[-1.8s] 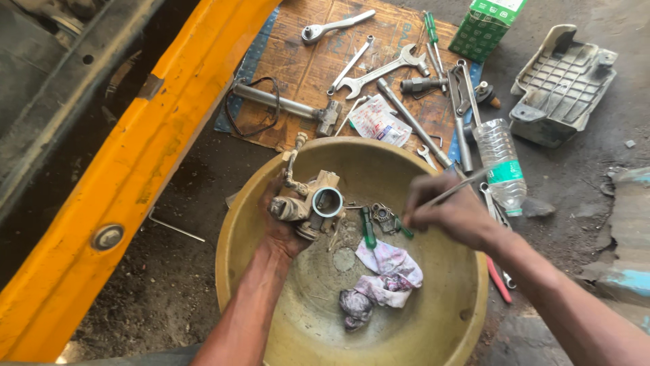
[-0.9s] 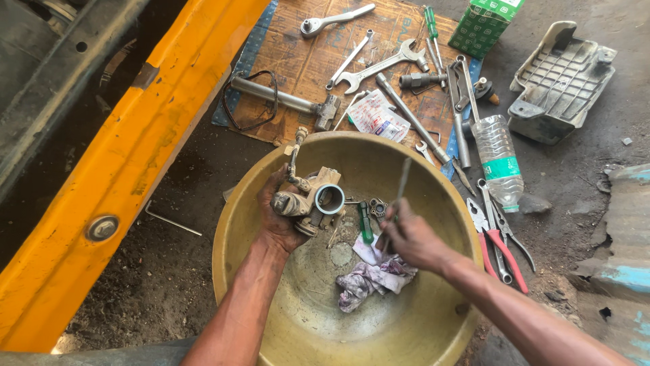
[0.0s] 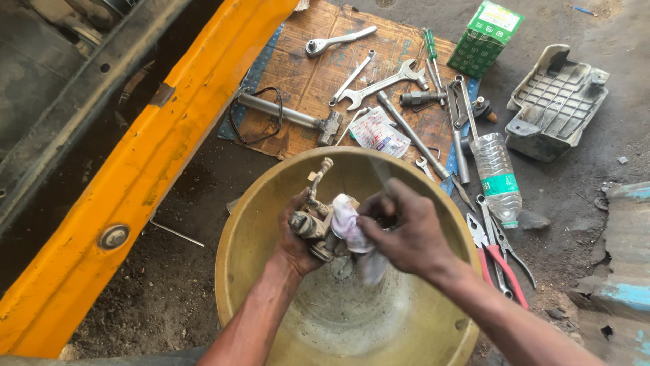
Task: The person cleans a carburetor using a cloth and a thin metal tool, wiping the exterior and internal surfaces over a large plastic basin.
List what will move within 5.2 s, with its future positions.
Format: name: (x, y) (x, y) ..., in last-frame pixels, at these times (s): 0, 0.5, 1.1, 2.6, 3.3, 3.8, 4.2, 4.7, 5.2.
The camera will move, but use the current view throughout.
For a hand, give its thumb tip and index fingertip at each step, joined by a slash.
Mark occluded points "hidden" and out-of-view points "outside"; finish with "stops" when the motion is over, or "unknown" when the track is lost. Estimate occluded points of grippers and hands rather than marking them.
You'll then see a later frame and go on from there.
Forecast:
stained white and purple cloth: (355, 234) (369, 241) (359, 264) (358, 244) (354, 242) (352, 236) (355, 221) (355, 241) (350, 232)
long thin metal rod: (406, 221) (415, 223) (390, 217) (409, 190) (406, 218) (401, 249) (415, 240) (414, 232) (409, 219)
left hand: (303, 187)/(342, 198) (298, 189)/(341, 197) (300, 187)/(329, 199) (309, 195)/(333, 209) (304, 195)/(343, 205) (304, 198)/(343, 204) (295, 193)/(338, 190) (311, 194)/(329, 203) (304, 192)/(333, 197)
right hand: (360, 222)/(389, 212) (409, 179)/(402, 202) (374, 233)/(378, 231) (377, 210)/(384, 204) (367, 226)/(375, 229) (373, 230)/(369, 238) (362, 224)/(381, 235) (363, 233)/(390, 238) (353, 217)/(376, 226)

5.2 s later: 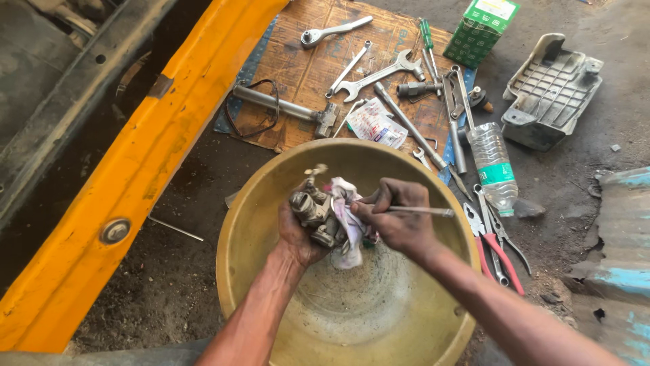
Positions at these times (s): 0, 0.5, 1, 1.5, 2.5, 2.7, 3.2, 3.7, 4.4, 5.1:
metal carburetor: (320, 215) (322, 216) (318, 212) (326, 210) (326, 215) (329, 213) (326, 215) (329, 217) stops
stained white and purple cloth: (350, 222) (354, 226) (346, 231) (355, 215) (371, 206) (371, 206) (368, 228) (363, 220) (363, 219) (357, 216)
long thin metal rod: (409, 209) (408, 231) (417, 216) (400, 252) (432, 203) (446, 197) (400, 215) (413, 189) (401, 245) (406, 257)
left hand: (304, 183)/(332, 188) (310, 183)/(341, 189) (313, 174)/(338, 189) (307, 179)/(333, 186) (297, 181)/(338, 186) (299, 179)/(331, 185) (300, 181)/(325, 190) (305, 181)/(335, 190) (312, 183)/(331, 190) (312, 186)/(335, 191)
right hand: (353, 207)/(376, 217) (358, 214)/(384, 224) (360, 216)/(384, 223) (355, 208)/(376, 222) (393, 209)/(424, 206) (401, 202)/(420, 203) (379, 235)/(385, 234) (368, 208)/(382, 204) (363, 224)/(371, 227) (366, 230)/(367, 229)

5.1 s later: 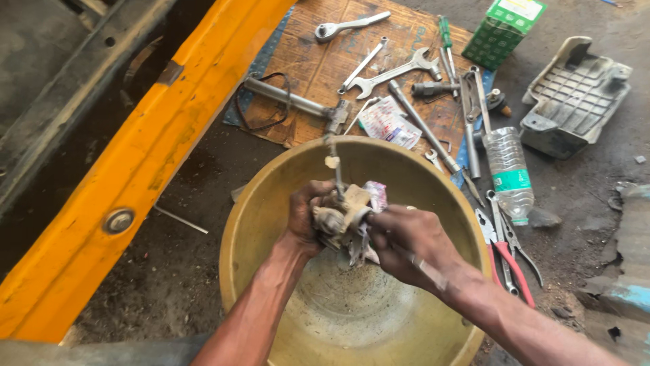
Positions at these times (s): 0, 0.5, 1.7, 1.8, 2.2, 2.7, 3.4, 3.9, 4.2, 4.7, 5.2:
metal carburetor: (341, 213) (346, 222) (337, 217) (341, 216) (339, 215) (338, 216) (343, 220) (333, 214) (319, 212) (314, 199) (331, 205)
stained white and purple cloth: (370, 219) (371, 213) (394, 237) (375, 232) (373, 243) (368, 239) (364, 238) (396, 245) (384, 263) (370, 312) (395, 300)
long thin metal rod: (416, 262) (411, 285) (488, 234) (446, 245) (429, 217) (435, 217) (416, 247) (451, 236) (409, 246) (363, 250) (380, 253)
left hand: (322, 184)/(344, 191) (337, 189)/(361, 198) (313, 177)/(345, 188) (318, 181)/(345, 189) (320, 186)/(345, 189) (322, 185)/(342, 189) (327, 186)/(344, 191) (301, 181)/(340, 183) (284, 178)/(349, 186) (274, 173)/(322, 169) (316, 182)/(328, 182)
right hand: (376, 232)/(377, 232) (379, 250)/(377, 246) (412, 229)/(438, 241) (391, 233)/(404, 243) (371, 221)/(392, 228) (371, 220)/(387, 225) (375, 230)/(377, 233) (415, 258)/(435, 253) (380, 290)/(384, 282) (384, 281)/(387, 281) (361, 216)/(362, 216)

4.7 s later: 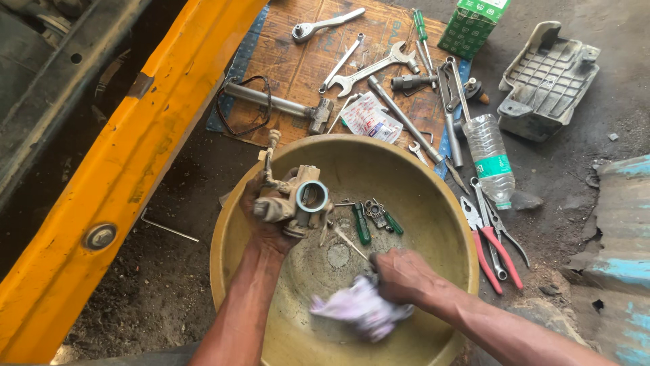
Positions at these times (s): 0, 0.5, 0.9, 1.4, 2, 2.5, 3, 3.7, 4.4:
metal carburetor: (298, 199) (315, 204) (320, 214) (324, 207) (342, 219) (346, 209) (354, 204) stops
stained white and purple cloth: (363, 307) (389, 293) stops
long thin metal rod: (353, 246) (370, 243) stops
small Allen key: (344, 204) (351, 210) (356, 215) (362, 220) (380, 218) (374, 212) (390, 203) (373, 206) hidden
left hand: (255, 176)/(304, 168) (299, 181)/(311, 181) (311, 182)/(319, 189) (309, 173)/(321, 178) (327, 186)/(340, 194) (331, 173)/(344, 184) (330, 170)/(360, 181) (326, 169)/(358, 180) (330, 171)/(353, 182)
right hand: (376, 275)/(379, 275) (349, 212)/(350, 212) (346, 205)/(343, 205) (373, 209)/(361, 212) (390, 229)/(383, 216) (376, 222)/(385, 226) (393, 215)/(392, 221) (376, 211)/(375, 216) (374, 219)/(374, 220)

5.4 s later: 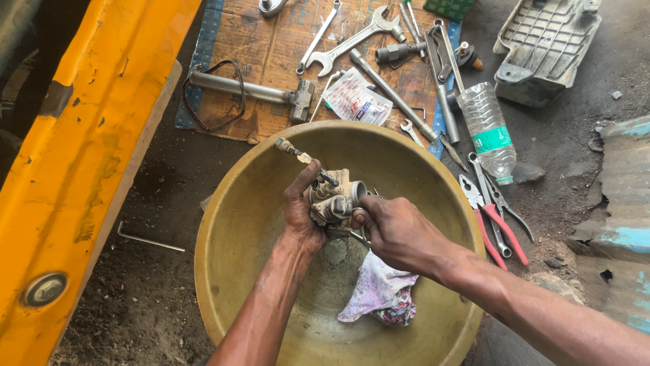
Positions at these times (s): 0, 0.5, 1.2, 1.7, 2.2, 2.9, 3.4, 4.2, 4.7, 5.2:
metal carburetor: (336, 200) (338, 206) (343, 214) (337, 192) (324, 180) (322, 177) (327, 179) (332, 176) (328, 187) (321, 214)
small Allen key: (374, 193) (375, 194) (374, 197) (373, 199) (360, 206) (364, 205) (359, 207) hidden hidden (374, 195)
left hand: (310, 162)/(341, 177) (322, 163)/(347, 183) (337, 163)/(359, 187) (304, 153)/(344, 165) (315, 167)/(305, 150) (328, 170)/(303, 150) (347, 180)/(305, 155) (375, 186)/(317, 155) (312, 163)/(320, 160) (271, 174)/(340, 175)
right hand: (357, 211)/(363, 220) (368, 218)/(368, 223) (372, 217)/(370, 213) (376, 210)/(381, 215) (362, 207)/(350, 222) (365, 198)/(354, 218) (369, 201)/(368, 227) (378, 191)/(376, 221) (379, 179)/(391, 210) (371, 201)/(376, 208)

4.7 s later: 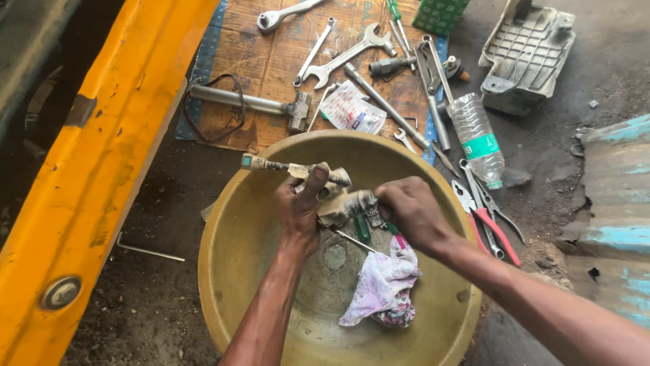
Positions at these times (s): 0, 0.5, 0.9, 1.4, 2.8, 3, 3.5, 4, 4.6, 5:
metal carburetor: (333, 196) (327, 222) (310, 227) (282, 238) (315, 225) (309, 221) (305, 225) (308, 238) (308, 235) (300, 220)
stained white and purple cloth: (385, 286) (385, 286) (365, 300) (380, 262) (353, 260) (337, 269) (360, 253) (335, 275) (337, 276) (338, 281)
left hand: (319, 173)/(325, 170) (279, 184)/(344, 185) (251, 190)/(329, 186) (227, 196)/(308, 194) (303, 206)/(312, 185) (288, 177)/(317, 186) (266, 182)/(314, 191) (291, 199)/(311, 193) (308, 178)/(327, 189) (284, 187)/(309, 187)
right hand: (383, 188)/(394, 218) (374, 210)/(378, 217) (368, 284)/(386, 261) (383, 238)/(387, 229) (348, 226)/(354, 193) (357, 235)/(350, 221) (358, 224)/(364, 200) (346, 262)/(338, 250) (373, 242)/(342, 236) (343, 253)/(322, 241)

